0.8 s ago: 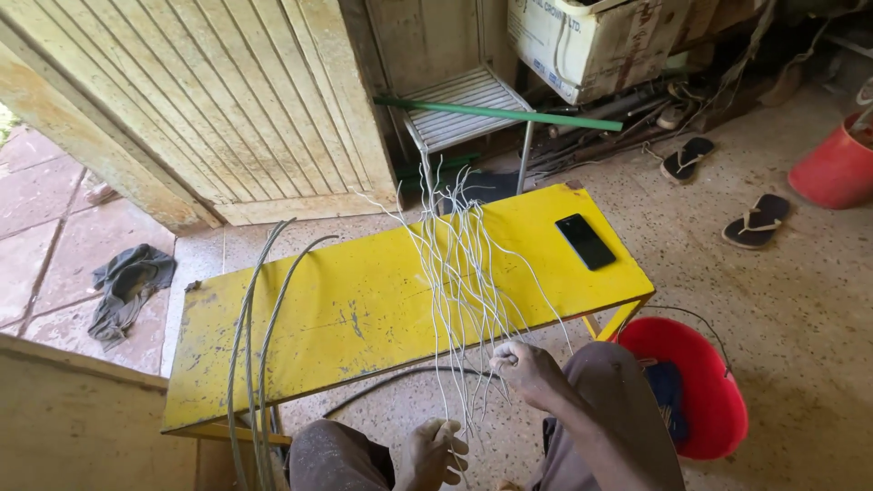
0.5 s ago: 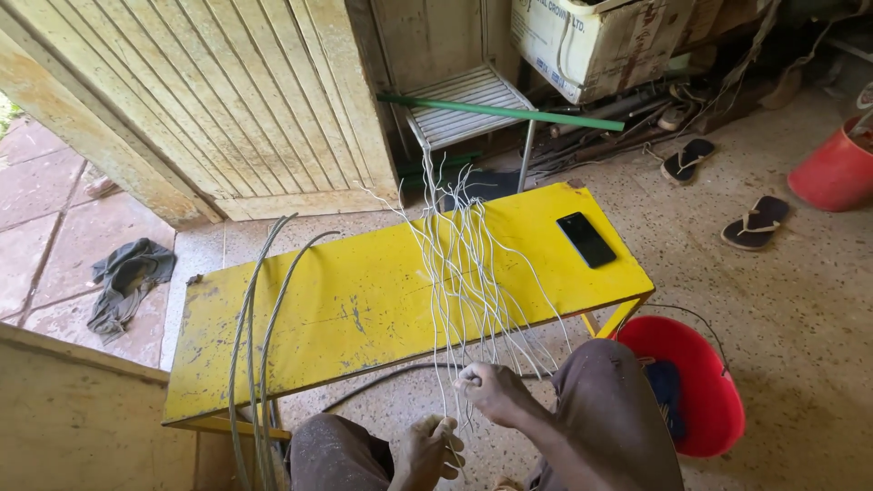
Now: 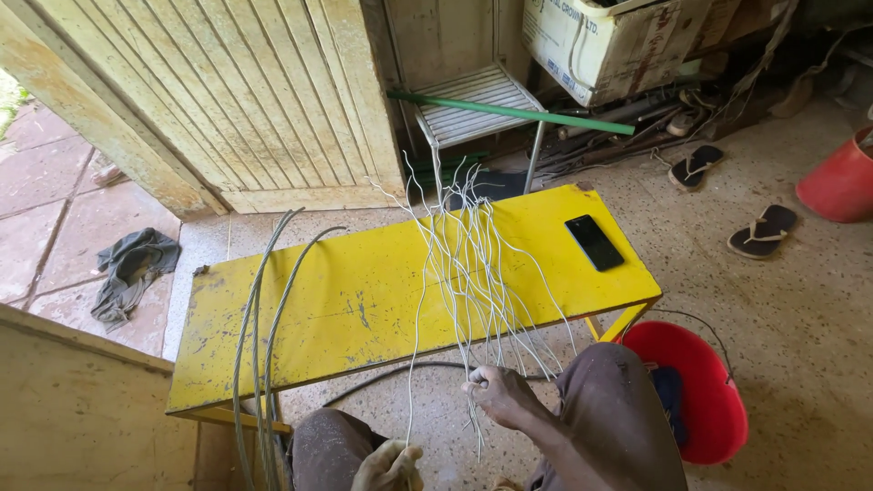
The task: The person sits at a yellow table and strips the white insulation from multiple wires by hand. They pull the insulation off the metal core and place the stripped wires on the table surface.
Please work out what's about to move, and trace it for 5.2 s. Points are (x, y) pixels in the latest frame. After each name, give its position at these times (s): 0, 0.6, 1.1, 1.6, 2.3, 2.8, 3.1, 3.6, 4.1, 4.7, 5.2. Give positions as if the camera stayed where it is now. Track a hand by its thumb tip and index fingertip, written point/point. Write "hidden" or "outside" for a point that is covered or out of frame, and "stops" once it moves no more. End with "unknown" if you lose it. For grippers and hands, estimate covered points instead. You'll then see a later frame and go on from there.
single wavy white wire: (417, 322) (421, 333) hidden hidden (571, 262) (593, 351) (589, 382) (565, 443) (546, 457) (624, 394) (591, 384)
right hand: (465, 386)/(472, 394) (465, 384)/(466, 390) (464, 388)/(464, 392) (464, 386)/(469, 379) (431, 369)/(435, 341) (466, 355)/(469, 348) (483, 367)/(466, 340) (462, 400)/(446, 364) (446, 417)/(435, 382) (460, 394)/(452, 379) (479, 370)/(483, 375)

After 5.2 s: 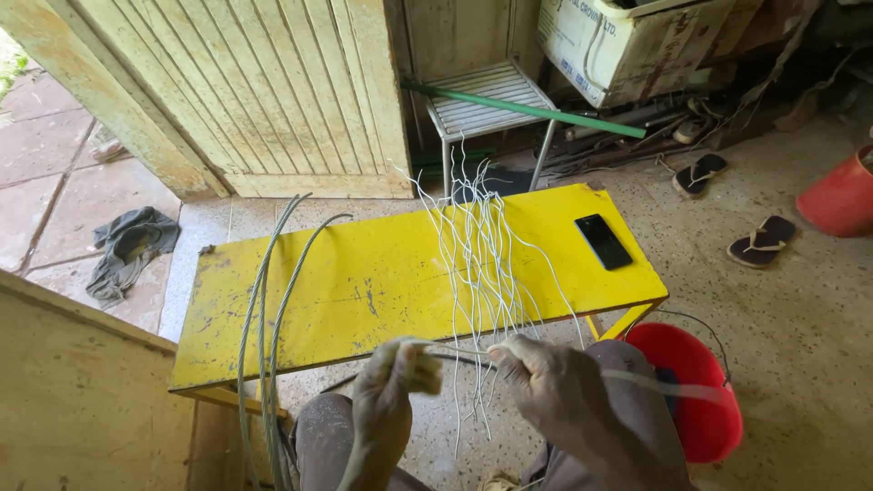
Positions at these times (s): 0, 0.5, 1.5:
single wavy white wire: (608, 374) (568, 464) (650, 373)
left hand: (410, 355)/(430, 359) (385, 320)/(407, 317) (442, 374)/(444, 373)
right hand: (496, 356)/(499, 362) (463, 387)/(470, 405) (508, 361)/(503, 362)

